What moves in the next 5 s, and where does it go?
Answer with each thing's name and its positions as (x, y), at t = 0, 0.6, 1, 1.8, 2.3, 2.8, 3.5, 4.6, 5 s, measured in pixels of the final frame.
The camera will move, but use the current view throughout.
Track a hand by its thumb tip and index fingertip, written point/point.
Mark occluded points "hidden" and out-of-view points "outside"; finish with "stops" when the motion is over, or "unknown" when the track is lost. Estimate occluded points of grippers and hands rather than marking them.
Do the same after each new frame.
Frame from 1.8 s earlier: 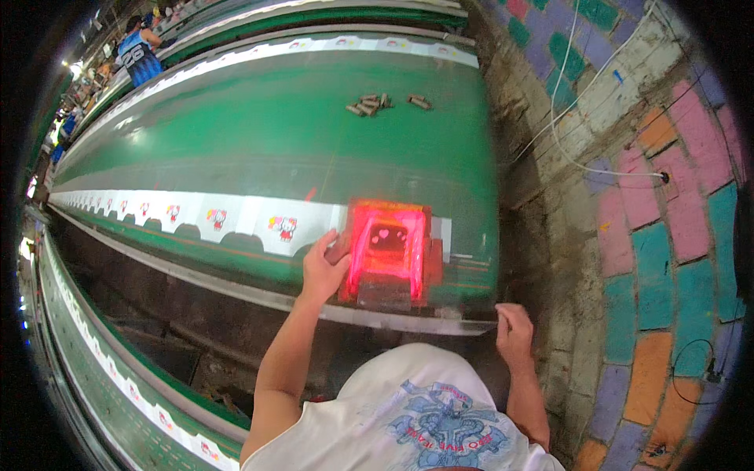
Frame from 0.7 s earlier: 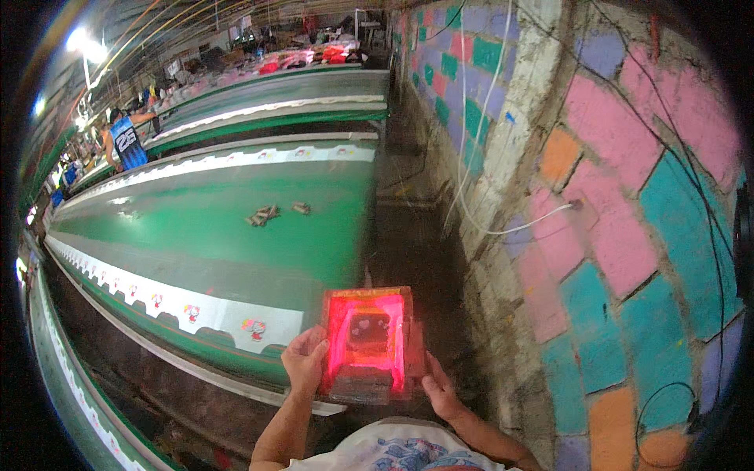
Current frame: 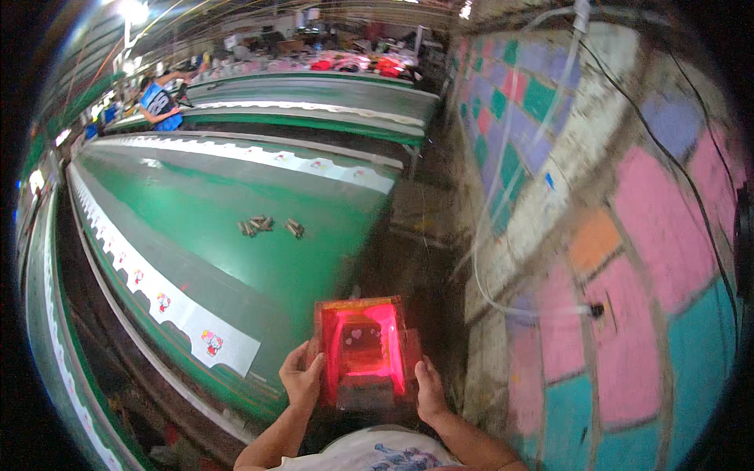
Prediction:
screen printing frame with pink ink: (363, 350) (344, 255) (344, 228) (366, 185) (376, 154) (374, 156) (379, 160) (383, 184) (366, 184)
small dark squeegee: (365, 391) (365, 286) (372, 246) (392, 194) (400, 159) (397, 157) (390, 152) (386, 171) (371, 172)
left hand: (323, 357)/(308, 344) (319, 272)/(300, 266) (332, 251)/(311, 250) (362, 200)/(346, 201) (381, 163)/(365, 164) (379, 165)/(367, 169) (397, 165)/(397, 175) (402, 188)/(406, 201) (382, 188)/(383, 207)
right hand: (421, 364)/(409, 355) (397, 244)/(385, 250) (378, 207)/(368, 218) (391, 166)/(383, 176) (393, 141)/(386, 149) (381, 139)/(375, 147) (360, 145)/(359, 153) (358, 169)/(350, 178) (342, 167)/(336, 178)

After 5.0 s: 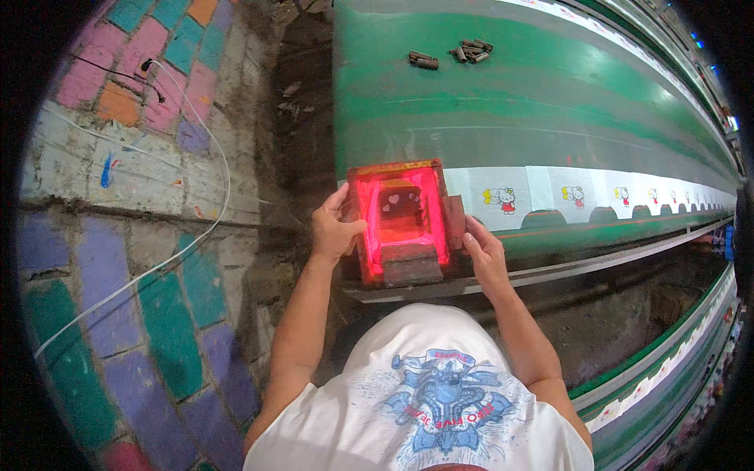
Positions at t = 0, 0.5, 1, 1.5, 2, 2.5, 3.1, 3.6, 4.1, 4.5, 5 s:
screen printing frame with pink ink: (401, 220) (400, 222) (403, 224) (407, 222) (406, 222) (402, 221) (470, 211) (489, 212) (483, 214) (490, 215) (492, 216)
small dark squeegee: (410, 265) (407, 267) (405, 256) (410, 237) (402, 207) (406, 266) (476, 255) (501, 253) (500, 252) (497, 203) (498, 222)
left hand: (365, 220)/(348, 184) (364, 225)/(346, 189) (369, 223)/(352, 189) (371, 220)/(355, 187) (372, 218)/(356, 186) (371, 218)/(355, 187) (435, 209)/(413, 172) (450, 213)/(427, 176) (454, 215)/(432, 179) (458, 212)/(439, 179) (461, 213)/(442, 183)
right hand: (464, 234)/(464, 215) (427, 293)/(414, 276) (427, 271)/(405, 250) (431, 242)/(422, 231) (419, 221)/(399, 200) (426, 281)/(403, 259) (497, 266)/(489, 251) (524, 262)/(519, 253) (515, 261)/(501, 247) (517, 213)/(503, 197) (513, 234)/(497, 214)

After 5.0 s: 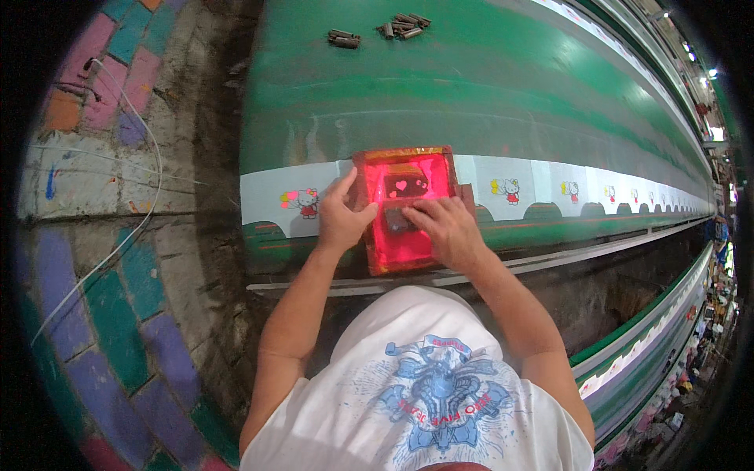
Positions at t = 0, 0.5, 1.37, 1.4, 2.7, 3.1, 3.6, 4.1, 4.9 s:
screen printing frame with pink ink: (408, 208) (408, 203) (494, 205) (495, 201) (489, 203) (497, 201) (544, 197) (559, 199) (550, 200)
small dark squeegee: (409, 218) (411, 250) (506, 245) (507, 241) (501, 215) (505, 243) (552, 235) (571, 233) (566, 227)
left hand: (372, 205)/(354, 172) (367, 201)/(347, 163) (457, 199)/(437, 163) (457, 198)/(436, 162) (464, 196)/(444, 164) (462, 196)/(441, 162) (519, 194)/(499, 158) (531, 194)/(515, 161) (536, 195)/(518, 164)
right hand: (427, 230)/(407, 209) (434, 261)/(424, 245) (523, 252)/(523, 242) (523, 251)/(523, 240) (513, 225)/(502, 207) (516, 253)/(508, 236) (562, 244)/(565, 230) (580, 239)/(584, 230) (578, 232)/(569, 221)

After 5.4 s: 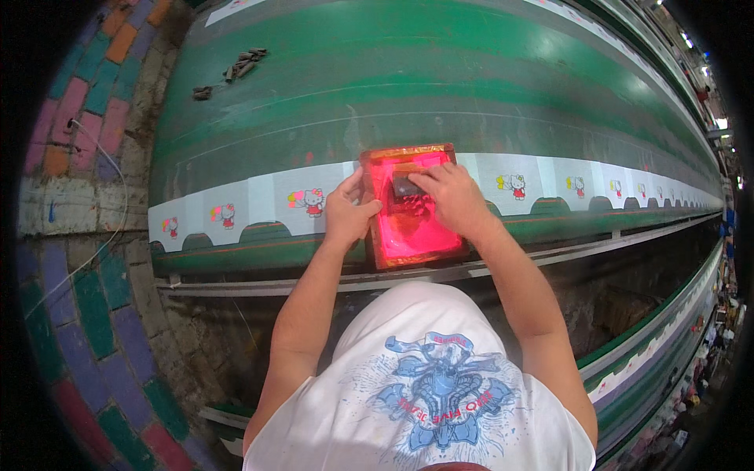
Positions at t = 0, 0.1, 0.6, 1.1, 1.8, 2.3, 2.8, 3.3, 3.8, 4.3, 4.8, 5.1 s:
screen printing frame with pink ink: (412, 206) (412, 206) (412, 202) (471, 196) (504, 196) (494, 197) (499, 200) (505, 198) (524, 195) (568, 196) stops
small dark squeegee: (415, 186) (416, 204) (417, 250) (481, 239) (517, 234) (514, 233) (509, 175) (513, 233) (532, 233) (578, 229) (581, 226) (583, 224)
left hand: (378, 202)/(361, 170) (378, 202)/(361, 171) (376, 202)/(358, 170) (437, 196)/(414, 158) (468, 195)/(446, 161) (471, 196)/(449, 164) (473, 196)/(450, 166) (473, 196)/(459, 164) (489, 194)/(481, 163) (540, 194)/(532, 165) (539, 194)/(533, 169) (540, 194)/(536, 176)
right hand: (435, 197)/(415, 177) (433, 214)/(414, 195) (434, 263)/(419, 243) (498, 251)/(494, 236) (536, 242)/(532, 228) (525, 241)/(516, 227) (524, 182)/(510, 164) (524, 243)/(513, 226) (543, 243)/(543, 230) (589, 237)/(589, 227) (593, 235)/(592, 225) (592, 233)/(590, 220)

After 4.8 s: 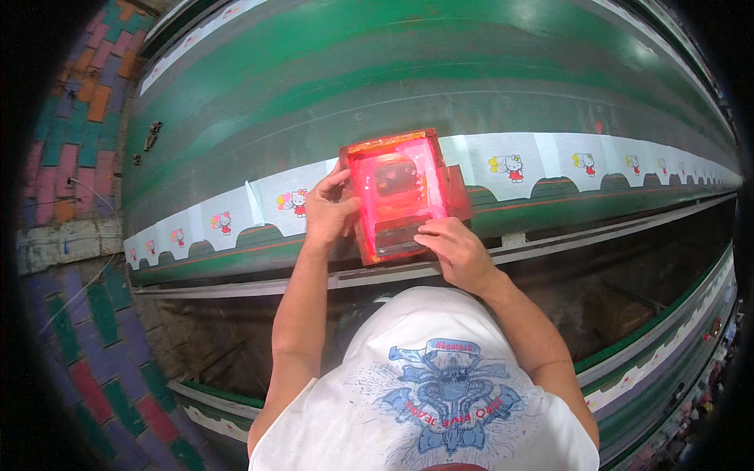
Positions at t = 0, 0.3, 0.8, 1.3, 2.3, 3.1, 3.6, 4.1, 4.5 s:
screen printing frame with pink ink: (396, 195) (396, 195) (405, 196) (403, 197) (488, 181) (503, 182) stops
small dark squeegee: (402, 239) (399, 237) (405, 193) (402, 200) (500, 225) (516, 222) (505, 172) (507, 190) (511, 224)
left hand: (359, 200)/(351, 171) (362, 200)/(357, 178) (371, 193)/(366, 180) (370, 196)/(366, 185) (451, 180)/(445, 163) (459, 183)/(452, 172) (466, 180)/(458, 169) stops
right hand: (437, 247)/(420, 236) (427, 246)/(409, 231) (430, 196)/(412, 182) (421, 207)/(397, 190) (520, 232)/(512, 220) (530, 229)/(519, 215) (527, 179)/(510, 165) (523, 200)/(506, 183) (526, 233)/(513, 218)

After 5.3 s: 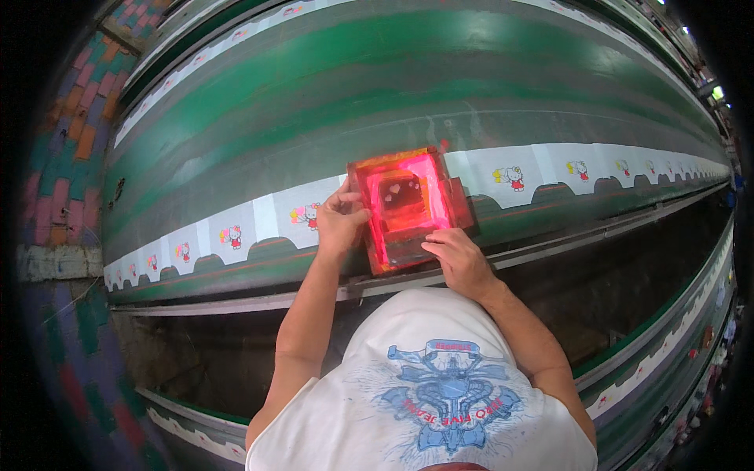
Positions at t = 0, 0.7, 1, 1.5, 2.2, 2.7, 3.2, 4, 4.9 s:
screen printing frame with pink ink: (402, 208) (407, 208) (411, 208) (413, 209) (412, 204) (499, 191) stops
small dark squeegee: (411, 250) (415, 249) (419, 225) (412, 201) (422, 246) (514, 228) (521, 223) (504, 163) (517, 229)
left hand: (370, 211)/(363, 196) (373, 210)/(366, 201) (377, 207)/(368, 197) (380, 209)/(371, 199) (378, 208)/(371, 198) (464, 195)/(458, 180) (468, 195)/(460, 182) (474, 192)/(467, 183) (467, 192)/(462, 180)
right hand: (440, 255)/(427, 244) (431, 252)/(416, 238) (442, 227)/(427, 219) (429, 205)/(408, 193) (447, 256)/(437, 239) (535, 229)/(528, 220) (542, 226)/(533, 216) (519, 161)/(505, 152) (531, 235)/(523, 220)

